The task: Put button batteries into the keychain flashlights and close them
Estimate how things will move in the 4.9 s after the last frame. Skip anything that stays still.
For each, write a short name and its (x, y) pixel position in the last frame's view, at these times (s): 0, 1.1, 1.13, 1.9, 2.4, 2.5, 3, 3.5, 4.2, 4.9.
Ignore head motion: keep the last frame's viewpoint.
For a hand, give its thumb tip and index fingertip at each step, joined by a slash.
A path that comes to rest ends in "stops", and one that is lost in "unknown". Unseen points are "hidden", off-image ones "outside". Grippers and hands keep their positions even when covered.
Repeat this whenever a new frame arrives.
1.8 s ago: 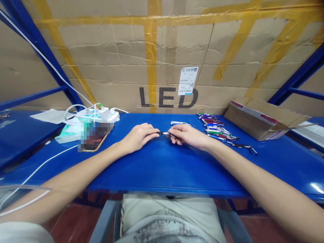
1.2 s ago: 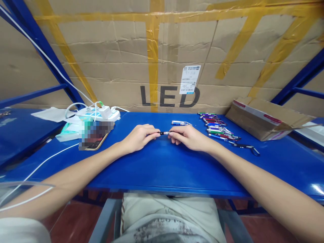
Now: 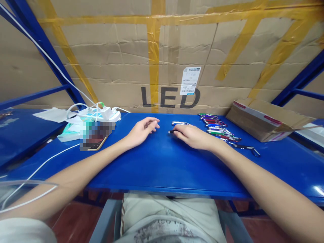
black flashlight head section: (172, 132) (173, 130) (173, 130) (173, 131) (173, 132) (173, 131) (172, 131) (171, 133) (162, 134) (162, 132)
left hand: (157, 121)/(159, 122) (136, 105)/(151, 115) (136, 105)/(151, 115) (137, 105)/(151, 115) (137, 105)/(151, 115) (137, 105)/(151, 115) (136, 105)/(151, 115) (138, 105)/(152, 115) (164, 135)/(163, 132) (161, 133)/(161, 134)
right hand: (173, 133)/(172, 137) (175, 131)/(172, 133) (176, 132)/(172, 133) (175, 132)/(171, 134) (175, 133)/(171, 135) (175, 133)/(171, 135) (174, 133)/(170, 135) (173, 135)/(170, 137) (169, 136)/(166, 134) (170, 134)/(169, 133)

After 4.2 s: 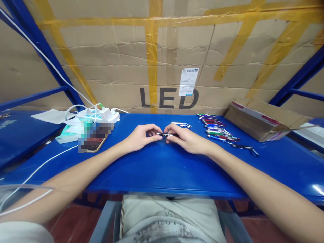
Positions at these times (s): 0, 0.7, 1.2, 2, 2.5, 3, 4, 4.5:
left hand: (163, 136)/(162, 133) (160, 134)/(160, 134) (163, 138)/(160, 137) (163, 139)/(160, 136) (159, 134)/(157, 134) (158, 134)/(159, 132) (132, 105)/(152, 113) (133, 106)/(151, 114)

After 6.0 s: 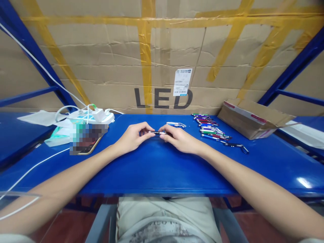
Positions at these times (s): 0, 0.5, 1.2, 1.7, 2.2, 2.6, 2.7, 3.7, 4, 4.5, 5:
black flashlight barrel: (164, 133) (162, 134) (161, 134) (166, 136) (167, 137) (167, 137) (167, 137) (167, 137) (167, 136) (170, 133) (174, 131)
left hand: (155, 134)/(153, 132) (154, 134)/(156, 134) (153, 134)/(157, 133) (153, 134)/(155, 133) (154, 132)/(152, 130) (153, 131)/(153, 128) (153, 132)/(154, 125) (154, 136)/(156, 132) (154, 136)/(157, 132) (154, 136)/(159, 132) (154, 135)/(157, 133)
right hand: (160, 135)/(158, 135) (162, 135)/(162, 138) (162, 135)/(161, 137) (166, 136)/(165, 139) (167, 137)/(167, 138) (167, 138)/(167, 138) (167, 137)/(168, 138) (165, 136)/(167, 133) (165, 134)/(167, 133) (167, 131)/(167, 128) (167, 128)/(169, 128)

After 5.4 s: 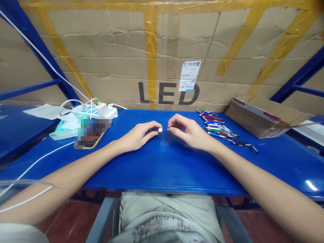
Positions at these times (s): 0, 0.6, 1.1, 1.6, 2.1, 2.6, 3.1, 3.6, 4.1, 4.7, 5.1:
black flashlight barrel: (170, 130) (169, 132) (170, 134) (167, 134) (169, 137) (169, 136) (169, 135) (170, 136) (172, 133) (174, 124) (170, 128)
right hand: (170, 129)/(169, 129) (170, 131)/(162, 131) (168, 130)/(164, 131) (163, 130)/(165, 130) (162, 130)/(166, 131) (164, 130)/(166, 131) (164, 129)/(166, 131) (164, 129)/(167, 131) (167, 127)/(168, 128) (169, 126)/(168, 121) (167, 129)/(166, 129)

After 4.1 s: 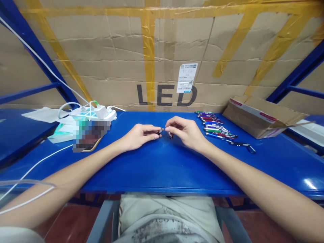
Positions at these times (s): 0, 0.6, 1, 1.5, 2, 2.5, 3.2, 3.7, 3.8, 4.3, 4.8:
black flashlight barrel: (170, 134) (172, 126) (168, 130) (168, 129) (167, 132) (166, 135) (167, 134) (169, 136) (170, 136) (166, 132) (168, 135)
left hand: (161, 137)/(163, 130) (159, 134)/(161, 129) (159, 134)/(162, 131) (158, 134)/(163, 131) (158, 135)/(164, 132) (157, 135)/(159, 134) (158, 134)/(160, 132) (157, 135)/(159, 135) (157, 135)/(159, 135) (157, 133)/(160, 131) (157, 134)/(161, 133)
right hand: (165, 128)/(167, 129) (167, 128)/(166, 123) (166, 130)/(165, 130) (166, 130)/(164, 131) (165, 132)/(164, 134) (161, 135)/(165, 134) (161, 133)/(165, 133) (162, 132)/(166, 133) (163, 132)/(167, 133) (163, 131)/(165, 133) (162, 133)/(168, 132)

